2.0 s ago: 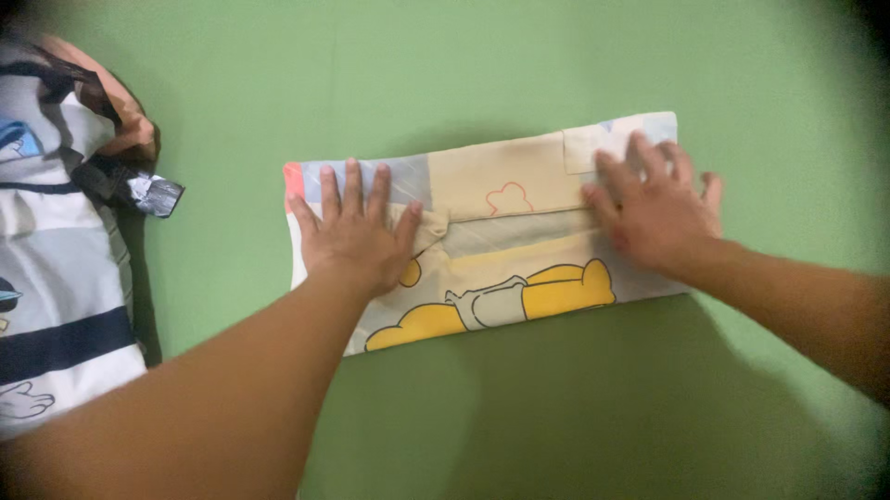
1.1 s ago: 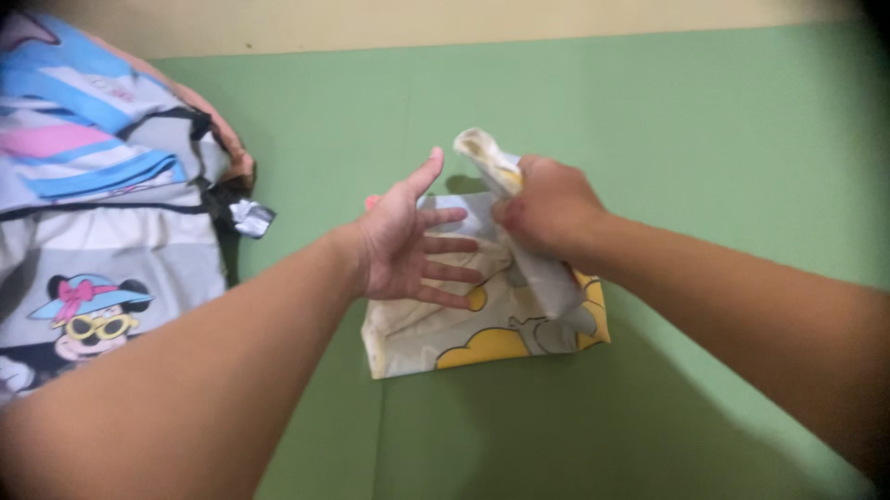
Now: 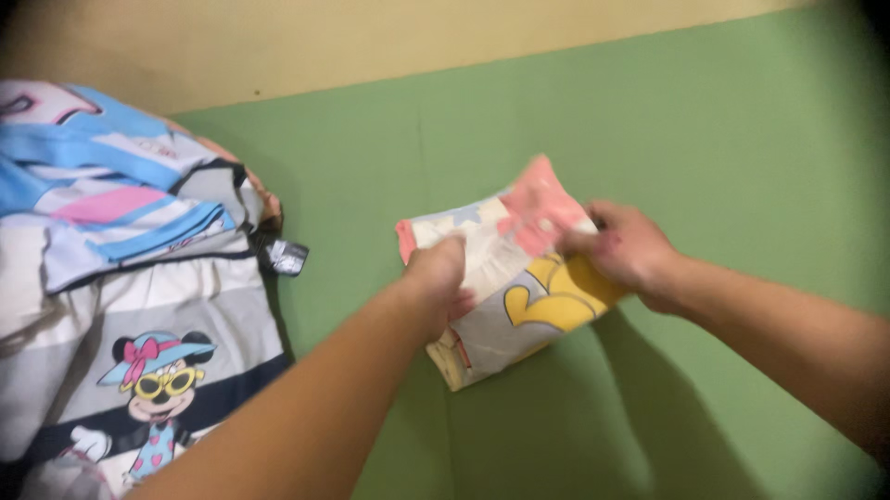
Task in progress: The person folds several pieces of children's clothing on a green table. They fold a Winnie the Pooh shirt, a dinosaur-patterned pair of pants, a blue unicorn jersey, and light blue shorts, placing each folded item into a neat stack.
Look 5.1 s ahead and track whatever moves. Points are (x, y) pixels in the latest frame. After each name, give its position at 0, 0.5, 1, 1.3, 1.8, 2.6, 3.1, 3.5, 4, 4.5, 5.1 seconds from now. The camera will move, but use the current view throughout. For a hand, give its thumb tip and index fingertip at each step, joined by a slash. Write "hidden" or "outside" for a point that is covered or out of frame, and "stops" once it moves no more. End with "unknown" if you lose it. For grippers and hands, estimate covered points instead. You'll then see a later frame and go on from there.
Winnie the Pooh shirt: (508, 271) (540, 155) (530, 259) (539, 296) (548, 297) (542, 298) (541, 299) (547, 294) (552, 297) (541, 283) (529, 275)
left hand: (461, 227)/(457, 252) (464, 217)/(475, 221) (464, 345)/(460, 355) (464, 266)/(442, 234) (509, 195)/(493, 175) (505, 274)/(517, 247) (511, 301)/(504, 273) (488, 276)/(487, 241) (497, 242)/(486, 224) (531, 331)/(512, 275) (476, 230)/(430, 251)
right hand: (556, 234)/(564, 233) (574, 267)/(549, 248) (624, 327)/(634, 301) (616, 268)/(615, 237) (567, 199)/(567, 178) (588, 237)/(566, 226) (582, 230)/(572, 225) (578, 241)/(570, 227) (578, 227)/(559, 202) (579, 343)/(576, 286) (584, 273)/(612, 247)

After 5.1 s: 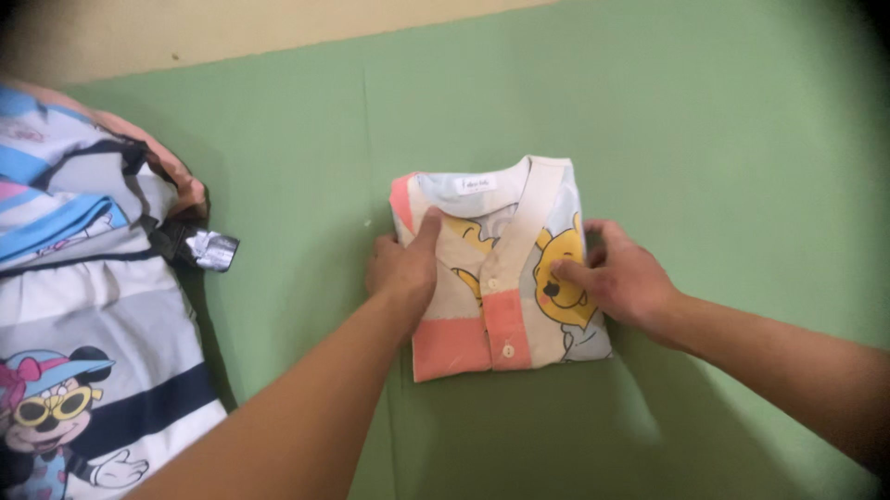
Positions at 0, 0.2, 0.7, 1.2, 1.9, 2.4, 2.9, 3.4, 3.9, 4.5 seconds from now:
Winnie the Pooh shirt: (495, 271) (509, 273) (626, 268) (782, 173) (822, 151) (802, 149) stops
white animal-print pants: hidden hidden hidden hidden hidden hidden hidden outside outside (40, 184)
left hand: (437, 222)/(389, 243) (480, 230)/(446, 265) (590, 255)/(577, 241) (726, 177)/(704, 145) (738, 234)/(701, 182) (687, 255)/(648, 228) (506, 343)/(500, 323) outside outside (110, 453)/(114, 356)
right hand: (553, 268)/(582, 238) (551, 284)/(554, 280) (698, 277)/(685, 250) (861, 186)/(844, 161) (884, 222)/(860, 221) outside (637, 253)/(626, 207) (175, 355)/(149, 301) outside (58, 194)/(74, 219)

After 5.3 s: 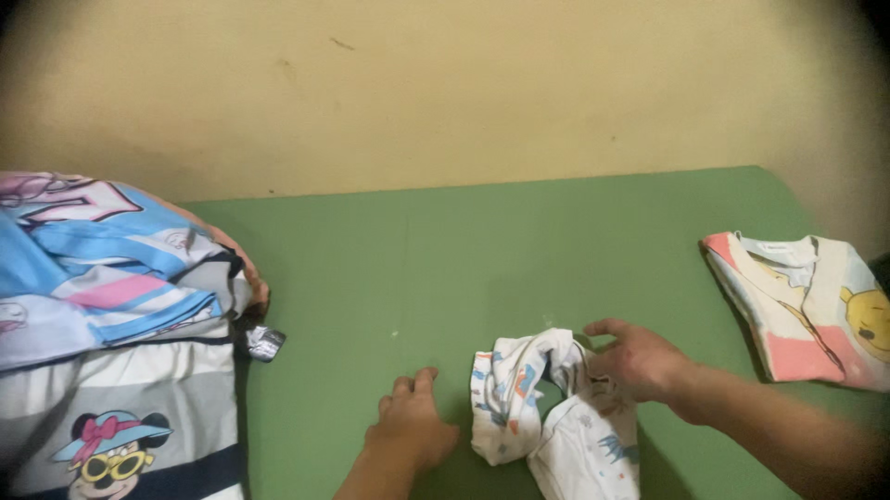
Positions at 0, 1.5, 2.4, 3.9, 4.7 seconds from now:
white animal-print pants: (556, 410) (554, 306) (725, 79) (466, 400) (456, 395)
left hand: (455, 438)/(429, 373) (524, 292)/(497, 254) (576, 4)/outside (403, 442)/(352, 405) (360, 459)/(344, 480)
right hand: (589, 365)/(585, 336) (603, 243)/(571, 237) outside (626, 370)/(596, 326) (650, 334)/(650, 314)

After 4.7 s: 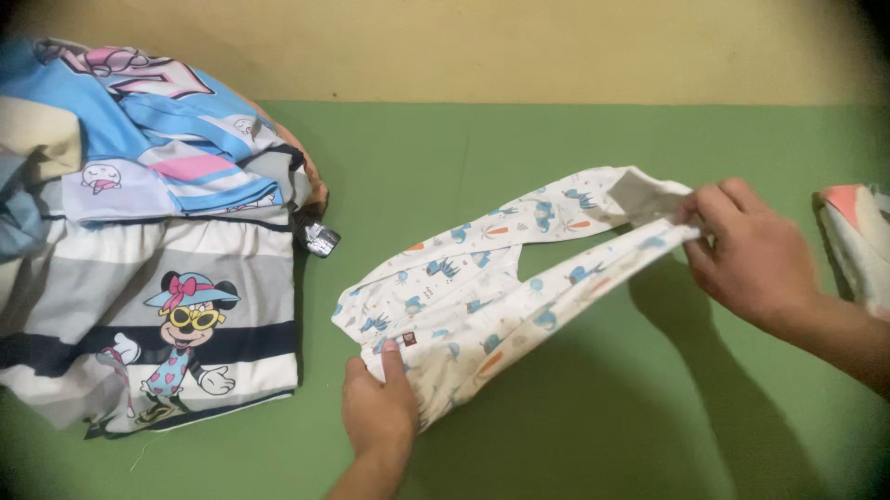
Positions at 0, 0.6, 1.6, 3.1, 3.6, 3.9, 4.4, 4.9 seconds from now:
white animal-print pants: (487, 299) (515, 303) (514, 341) (535, 271) (551, 270) (546, 292) (535, 290) (533, 291)
left hand: (393, 348)/(377, 366) (415, 348)/(435, 361) (392, 326)/(396, 339) (419, 227)/(436, 239) (422, 217)/(433, 233) (417, 274)/(422, 286) (418, 316)/(400, 325) (414, 349)/(396, 361)
right hand: (691, 258)/(694, 238) (662, 300)/(662, 319) (665, 265)/(655, 275) (513, 252)/(496, 222) (670, 185)/(684, 164) (692, 292)/(681, 270) (697, 286)/(701, 246) (678, 334)/(680, 275)

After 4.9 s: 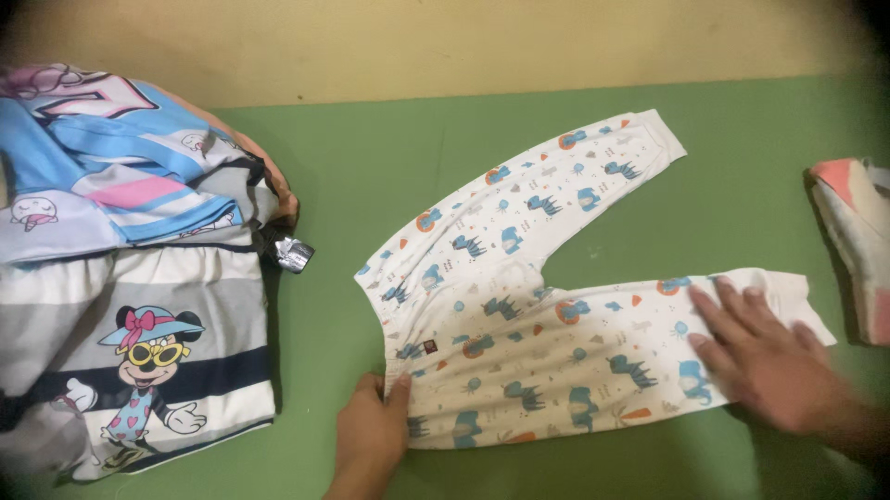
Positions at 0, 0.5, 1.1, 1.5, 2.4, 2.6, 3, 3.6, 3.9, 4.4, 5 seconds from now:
white animal-print pants: (528, 306) (528, 299) (531, 303) (523, 266) (523, 232) (544, 215) (546, 230) (523, 243) (541, 303) (543, 295) (498, 296)
left hand: (402, 375)/(386, 387) (416, 362)/(396, 394) (432, 459)/(435, 412) (387, 330)/(383, 326) (399, 252)/(362, 272) (422, 263)/(388, 300) (405, 267)/(398, 298) (366, 237)/(374, 260) (380, 284)/(365, 299) (379, 284)/(383, 294) (391, 255)/(409, 277)
right hand: (686, 349)/(686, 283) (783, 324)/(776, 346) (783, 301)/(766, 314) (738, 180)/(718, 200) (561, 190)/(553, 175) (515, 256)/(498, 219) (598, 187)/(608, 143) (683, 206)/(685, 213) (715, 296)/(755, 292) (707, 255)/(725, 257) (567, 303)/(567, 258)

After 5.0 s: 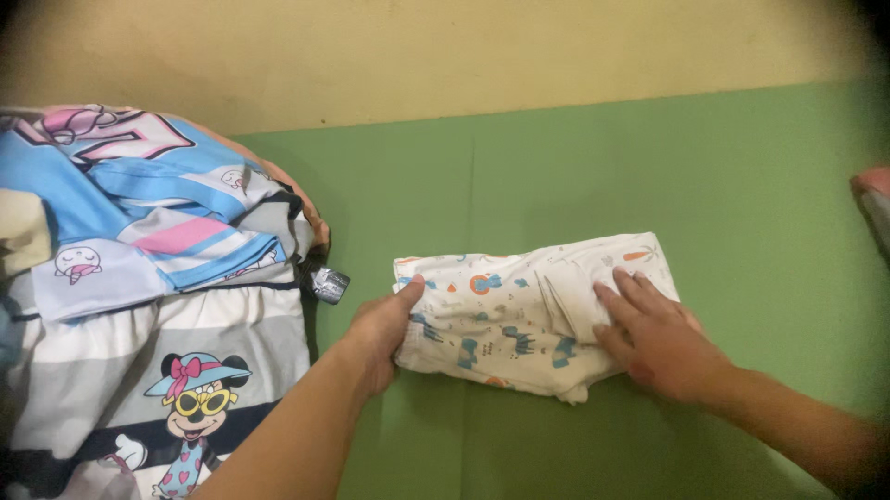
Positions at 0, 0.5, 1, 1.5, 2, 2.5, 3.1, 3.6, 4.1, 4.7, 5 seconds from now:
white animal-print pants: (528, 317) (558, 309) (608, 302) (596, 297) (643, 269) (637, 268) (650, 270) (650, 277) (733, 323) outside outside
left hand: (419, 279)/(436, 299) (486, 248)/(472, 245) (588, 242)/(587, 229) (553, 269)/(544, 230) (589, 319)/(565, 312) (559, 297)/(534, 292) (609, 300)/(597, 261) (600, 270)/(544, 265) (690, 324)/(676, 295) outside/(885, 376) outside/(821, 344)
right hand: (601, 323)/(597, 275) (587, 295)/(566, 281) (658, 270)/(645, 263) (625, 317)/(633, 330) (714, 284)/(728, 286) (711, 299)/(731, 291) (654, 350)/(661, 262) (698, 326)/(714, 309) (811, 355)/(774, 329) outside outside

